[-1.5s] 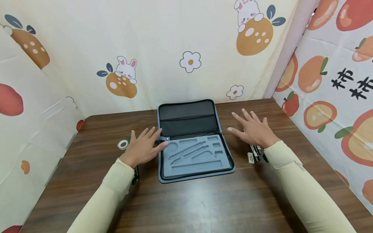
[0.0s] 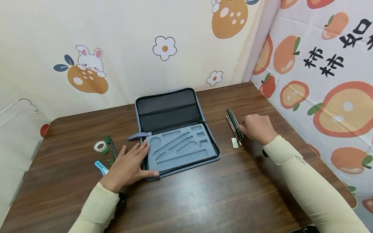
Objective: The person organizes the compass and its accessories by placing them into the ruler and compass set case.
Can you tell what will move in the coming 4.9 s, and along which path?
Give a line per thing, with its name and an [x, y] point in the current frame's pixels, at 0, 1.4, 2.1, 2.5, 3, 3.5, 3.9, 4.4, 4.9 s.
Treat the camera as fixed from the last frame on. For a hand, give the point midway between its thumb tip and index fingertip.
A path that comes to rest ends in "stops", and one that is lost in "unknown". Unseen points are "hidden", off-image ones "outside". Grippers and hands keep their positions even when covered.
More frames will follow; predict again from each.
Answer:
silver metal compass: [236, 123] [239, 115] [209, 115] [191, 123] [180, 136] [167, 144] stops
right hand: [245, 129] [249, 122] [221, 121] [207, 126] [193, 136] [174, 139] [170, 140] [168, 141] [171, 142]

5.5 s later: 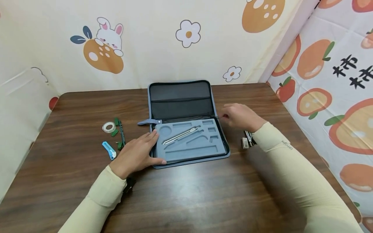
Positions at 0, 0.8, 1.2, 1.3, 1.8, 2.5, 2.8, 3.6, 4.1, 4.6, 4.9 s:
silver metal compass: [248, 136] [248, 136] [243, 126] [241, 125] [239, 125] [232, 120] [229, 119] [205, 118] [188, 122] [177, 136] [175, 139]
right hand: [224, 119] [247, 125] [244, 132] [242, 130] [243, 131] [238, 126] [236, 124] [216, 122] [198, 124] [184, 136] [182, 140]

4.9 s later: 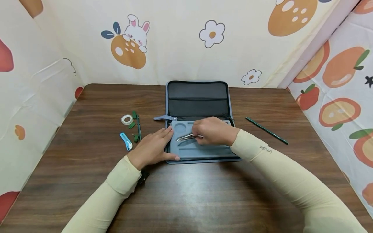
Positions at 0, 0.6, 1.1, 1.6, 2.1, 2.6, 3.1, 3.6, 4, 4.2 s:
green pencil: [267, 131] [267, 131] [267, 131] [267, 131] [267, 131] [267, 131] [264, 127] [262, 127] [246, 125] [235, 128]
right hand: [197, 138] [200, 138] [199, 138] [210, 132] [244, 129] [262, 130] [266, 130] [264, 129] [249, 127] [238, 130]

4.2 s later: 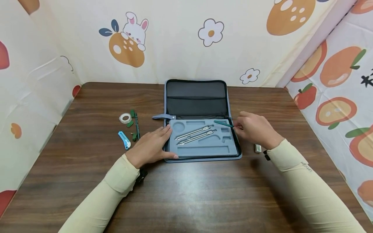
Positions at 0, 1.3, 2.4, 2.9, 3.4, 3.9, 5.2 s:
green pencil: [233, 127] [196, 150] [202, 149] stops
small white eraser: [258, 148] [258, 148] hidden hidden [258, 145] [261, 145] [227, 124]
right hand: [236, 128] [202, 151] [221, 147] [250, 142] [258, 148] [262, 147] [227, 125]

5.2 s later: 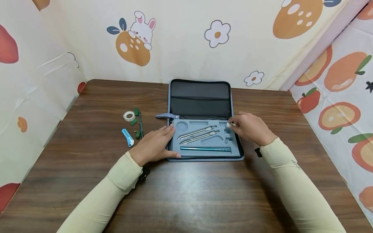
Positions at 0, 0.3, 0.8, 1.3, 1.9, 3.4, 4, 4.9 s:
small white eraser: [231, 124] [225, 123] [223, 122] [224, 123] [233, 125] stops
green pencil: [141, 125] [141, 125] [141, 125] [141, 125] [141, 125] [141, 125] [141, 125] [150, 126]
right hand: [230, 126] [225, 124] [224, 123] [225, 123] [231, 138] [240, 142] stops

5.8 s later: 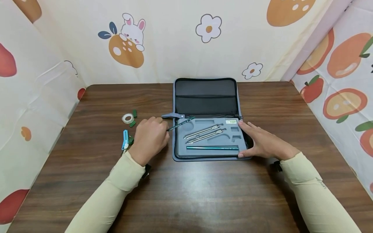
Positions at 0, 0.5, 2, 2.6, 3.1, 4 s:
green pencil: [171, 128] [196, 135] [214, 149] stops
left hand: [162, 132] [185, 140] [203, 148] [182, 138] [144, 125] [131, 127]

